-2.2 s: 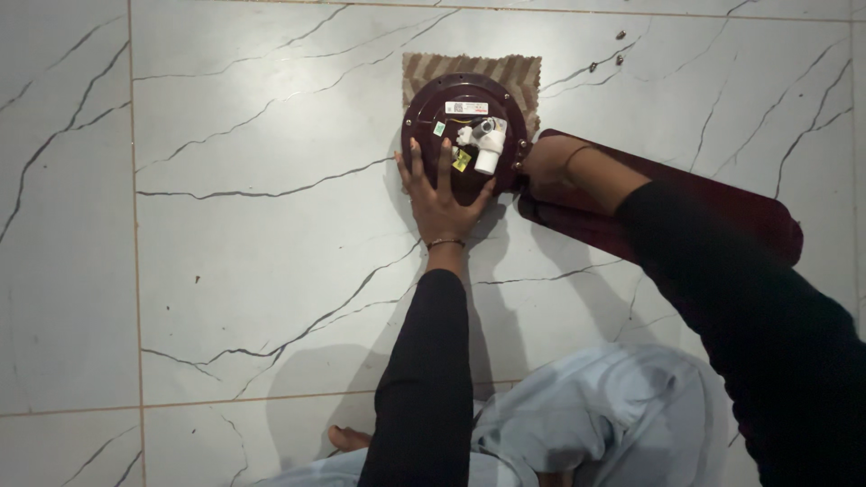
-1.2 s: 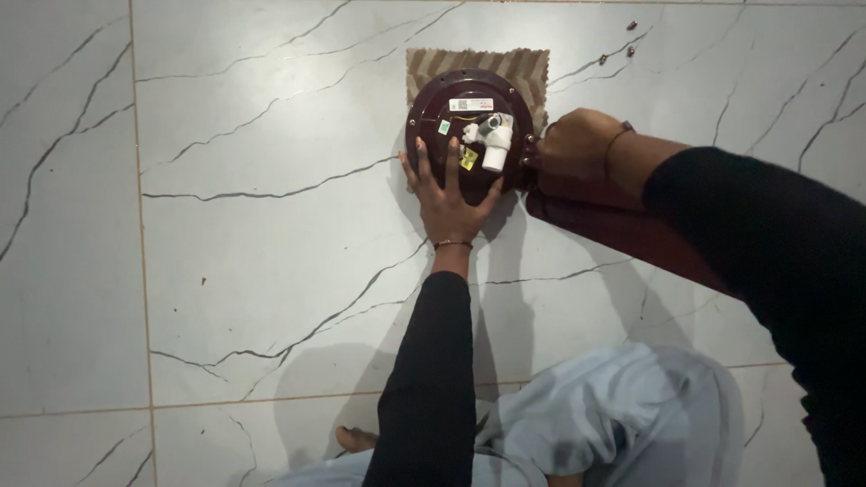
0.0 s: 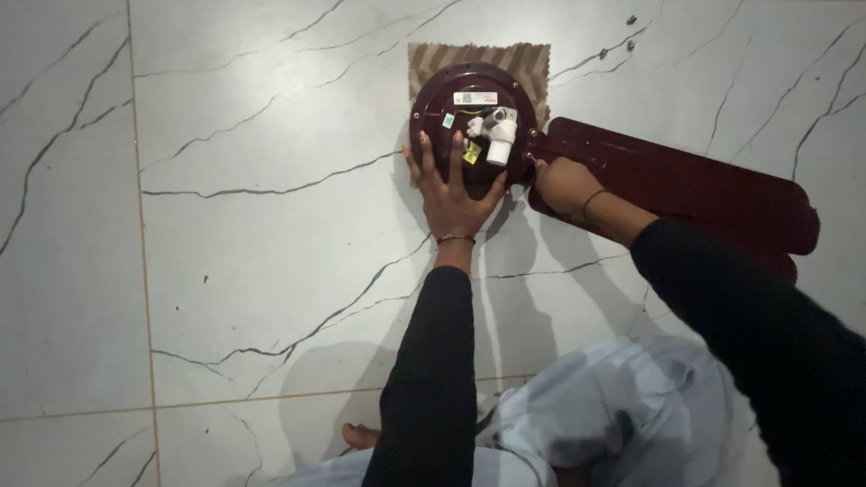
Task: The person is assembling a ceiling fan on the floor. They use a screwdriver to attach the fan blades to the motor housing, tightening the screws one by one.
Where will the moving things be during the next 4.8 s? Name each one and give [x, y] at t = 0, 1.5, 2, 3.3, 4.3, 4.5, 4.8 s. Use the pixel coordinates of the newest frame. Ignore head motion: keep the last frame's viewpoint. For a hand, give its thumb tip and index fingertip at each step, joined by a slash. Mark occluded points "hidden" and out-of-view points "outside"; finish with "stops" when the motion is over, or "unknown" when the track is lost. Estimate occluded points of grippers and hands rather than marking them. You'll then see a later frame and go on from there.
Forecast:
clear-handled screwdriver with red cap: [536, 161] [535, 158] hidden [548, 157] stops
right hand: [534, 165]/[544, 174] [531, 171]/[542, 181] [541, 152]/[545, 160] [559, 153]/[547, 161] [554, 157]/[552, 171] [547, 153]/[552, 177] [552, 158]/[569, 171]

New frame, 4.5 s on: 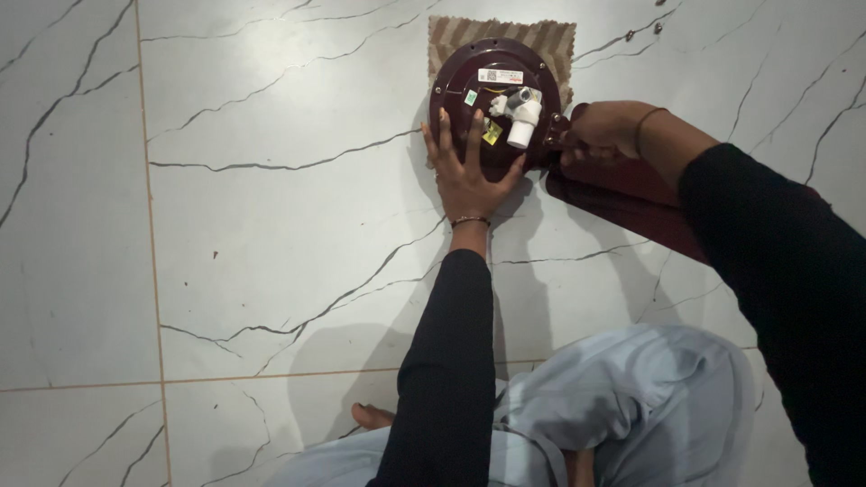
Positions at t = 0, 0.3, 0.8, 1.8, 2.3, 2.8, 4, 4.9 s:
right hand: [563, 136]/[567, 161] [568, 141]/[585, 156] [571, 145]/[572, 159] [575, 145]/[595, 142] [559, 144]/[587, 149] [573, 143]/[572, 174] [561, 162]/[571, 167] [549, 154]/[557, 161]

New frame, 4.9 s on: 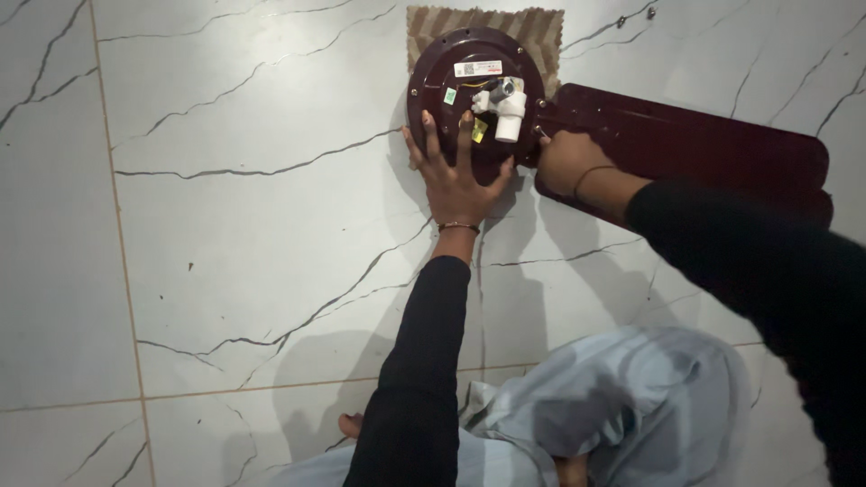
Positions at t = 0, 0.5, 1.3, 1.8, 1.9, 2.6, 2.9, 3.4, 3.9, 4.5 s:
clear-handled screwdriver with red cap: [545, 137] [557, 135] [575, 110] [570, 106] [569, 103] [568, 103] [588, 107] [556, 100] stops
right hand: [539, 152]/[547, 158] [550, 174]/[592, 150] [582, 113]/[595, 129] [573, 113]/[576, 104] [569, 110]/[579, 102] [580, 113]/[576, 104] [579, 88]/[570, 107] [559, 102]/[568, 112] [568, 118]/[589, 95] [544, 122]/[551, 146]

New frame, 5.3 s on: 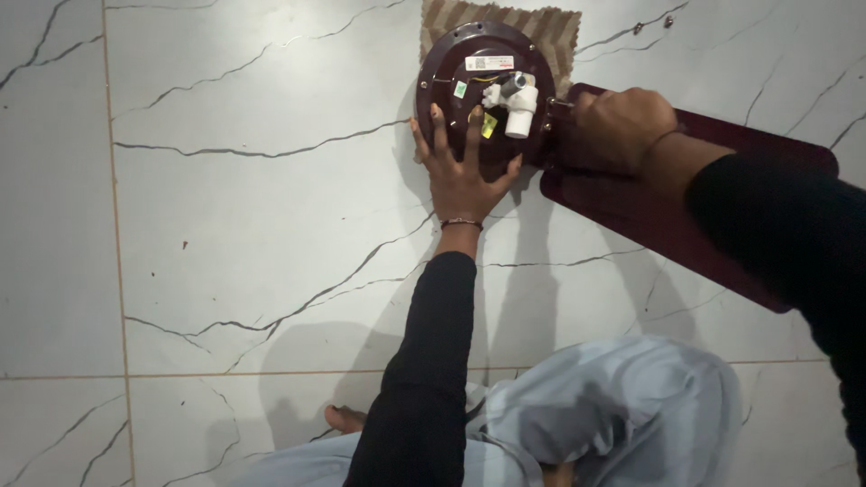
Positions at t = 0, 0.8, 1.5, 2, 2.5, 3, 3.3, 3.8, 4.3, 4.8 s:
clear-handled screwdriver with red cap: [571, 106] [569, 105] [590, 120] [569, 107] [563, 103] [571, 108] [569, 108] [570, 104] [569, 103] [563, 100]
right hand: [563, 140]/[600, 121] [571, 110]/[594, 130] [576, 116]/[569, 134] [563, 135]/[571, 126] [584, 124]/[605, 114] [580, 110]/[581, 139] [570, 136]/[596, 141] [568, 145]/[573, 106] [578, 104]/[598, 135] [568, 133]/[586, 120]

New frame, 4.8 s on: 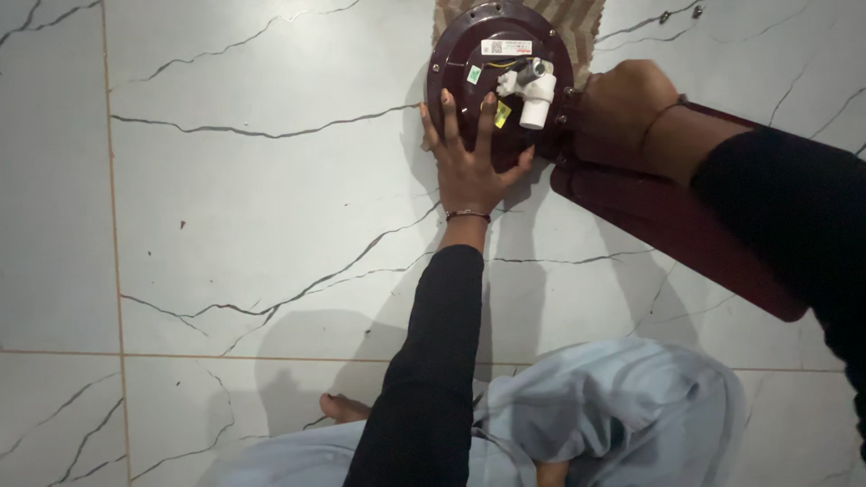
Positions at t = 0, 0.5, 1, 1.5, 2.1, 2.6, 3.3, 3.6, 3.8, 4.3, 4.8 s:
clear-handled screwdriver with red cap: [576, 92] [623, 128] [632, 100] [624, 101] [606, 90] [605, 93] [609, 91] [601, 108] [609, 123] [645, 119] [616, 121]
right hand: [579, 127]/[598, 115] [627, 147]/[623, 124] [652, 107]/[656, 95] [626, 111]/[660, 80] [692, 42]/[670, 87] [606, 87]/[624, 92] [612, 83]/[627, 74] [613, 112]/[640, 116] [604, 135]/[625, 115] [650, 125]/[652, 116] [624, 125]/[627, 117]

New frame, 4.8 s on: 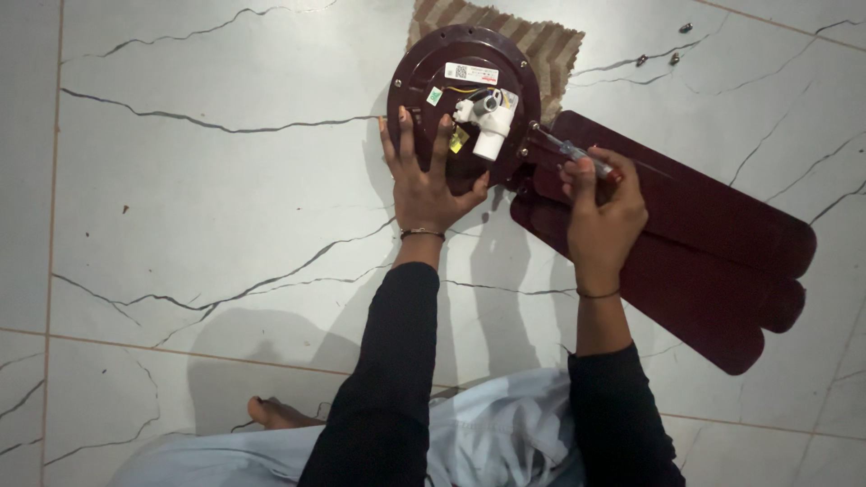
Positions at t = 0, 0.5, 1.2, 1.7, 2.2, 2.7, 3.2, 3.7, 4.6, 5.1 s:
right hand: [582, 159]/[588, 150] [583, 155]/[589, 151] [585, 159]/[584, 174] [580, 170]/[578, 152] [579, 167]/[584, 156] [576, 157]/[585, 168] [553, 165]/[584, 162] [573, 164]/[581, 154] [564, 156]/[579, 174] [562, 166]/[572, 158]

